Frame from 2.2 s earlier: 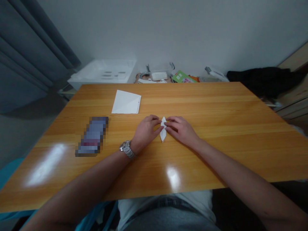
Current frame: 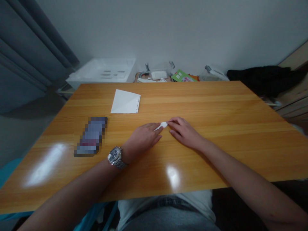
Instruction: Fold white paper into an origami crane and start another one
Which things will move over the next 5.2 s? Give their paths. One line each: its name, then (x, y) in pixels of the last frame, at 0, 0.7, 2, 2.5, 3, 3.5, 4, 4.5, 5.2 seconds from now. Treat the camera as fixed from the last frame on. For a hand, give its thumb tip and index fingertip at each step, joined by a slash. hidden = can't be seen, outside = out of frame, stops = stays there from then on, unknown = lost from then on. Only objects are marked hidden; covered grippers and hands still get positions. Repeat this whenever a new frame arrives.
right hand: (171, 131)/(165, 124) (167, 134)/(163, 121) (165, 132)/(161, 120) (165, 130)/(165, 117) (164, 134)/(161, 121) (164, 133)/(162, 120) unknown

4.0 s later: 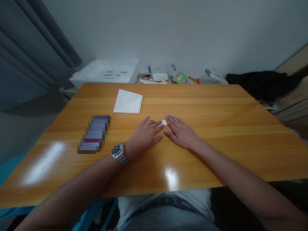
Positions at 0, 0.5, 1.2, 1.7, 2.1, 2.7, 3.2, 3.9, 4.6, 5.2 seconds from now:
small folded white origami paper: (164, 123) (164, 123) (164, 128) stops
left hand: (163, 136)/(165, 127) (163, 134)/(165, 127) (161, 131)/(161, 129) (163, 130)/(162, 130) (163, 130)/(165, 127) (162, 133)/(165, 130) stops

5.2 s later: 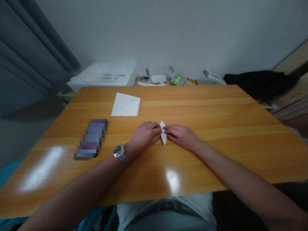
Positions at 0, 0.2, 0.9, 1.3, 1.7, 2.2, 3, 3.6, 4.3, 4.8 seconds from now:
small folded white origami paper: (163, 133) (163, 132) (163, 128) (163, 127) (162, 126) (162, 126) (162, 127) stops
left hand: (162, 135)/(162, 133) (161, 134)/(161, 133) (162, 133)/(162, 132) (161, 132)/(161, 132) (161, 131)/(160, 128) (160, 130)/(158, 127) (163, 133)/(161, 127) (159, 133)/(162, 127) (160, 133)/(163, 129) (161, 136)/(164, 131)
right hand: (167, 136)/(165, 135) (167, 136)/(164, 135) (166, 134)/(165, 134) (164, 132)/(165, 133) (165, 131)/(166, 128) (165, 132)/(163, 128) (166, 132)/(161, 130) (167, 131)/(164, 130) (168, 130)/(167, 131) (169, 129)/(168, 129)

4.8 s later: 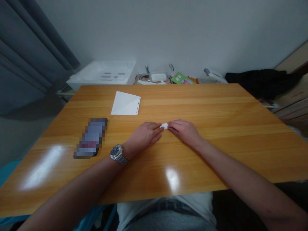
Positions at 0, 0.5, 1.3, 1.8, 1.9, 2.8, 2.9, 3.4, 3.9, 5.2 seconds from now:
right hand: (169, 128)/(168, 128) (164, 136)/(162, 123) (165, 137)/(165, 123) (166, 136)/(164, 122) (165, 135)/(163, 124) (167, 127)/(165, 124) (167, 127)/(166, 124) (168, 126)/(166, 123) (172, 124)/(169, 124) (168, 131)/(166, 133)

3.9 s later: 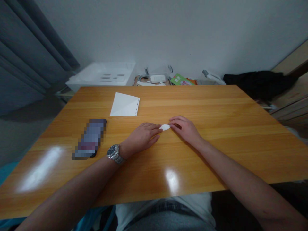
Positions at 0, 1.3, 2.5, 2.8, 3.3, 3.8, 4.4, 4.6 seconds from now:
left hand: (159, 137)/(163, 132) (159, 133)/(161, 128) (159, 130)/(161, 129) (159, 130)/(160, 129) (160, 132)/(160, 131) (160, 131)/(159, 132) stops
right hand: (171, 125)/(168, 125) (167, 132)/(165, 134) (166, 131)/(165, 130) (166, 131)/(163, 128) (165, 130)/(166, 130) stops

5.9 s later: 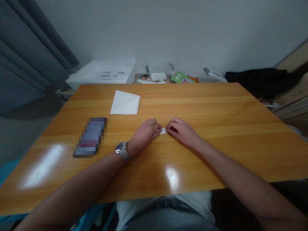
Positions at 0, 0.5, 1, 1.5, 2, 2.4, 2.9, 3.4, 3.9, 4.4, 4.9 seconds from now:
left hand: (162, 131)/(160, 131) (163, 131)/(161, 131) (160, 131)/(159, 130) (161, 130)/(160, 131) (162, 130)/(161, 130) (163, 134)/(165, 132) (160, 129)/(161, 129) (159, 128)/(160, 129) (159, 127)/(161, 128) (160, 130)/(161, 131) (162, 137)/(166, 129)
right hand: (168, 130)/(167, 132) (166, 131)/(166, 132) (168, 129)/(168, 131) (166, 130)/(166, 131) (167, 130)/(167, 131) (166, 130)/(167, 131) (165, 132)/(166, 128) (167, 129)/(166, 130) (167, 128)/(166, 129) (167, 130)/(164, 131) (171, 133)/(166, 125)

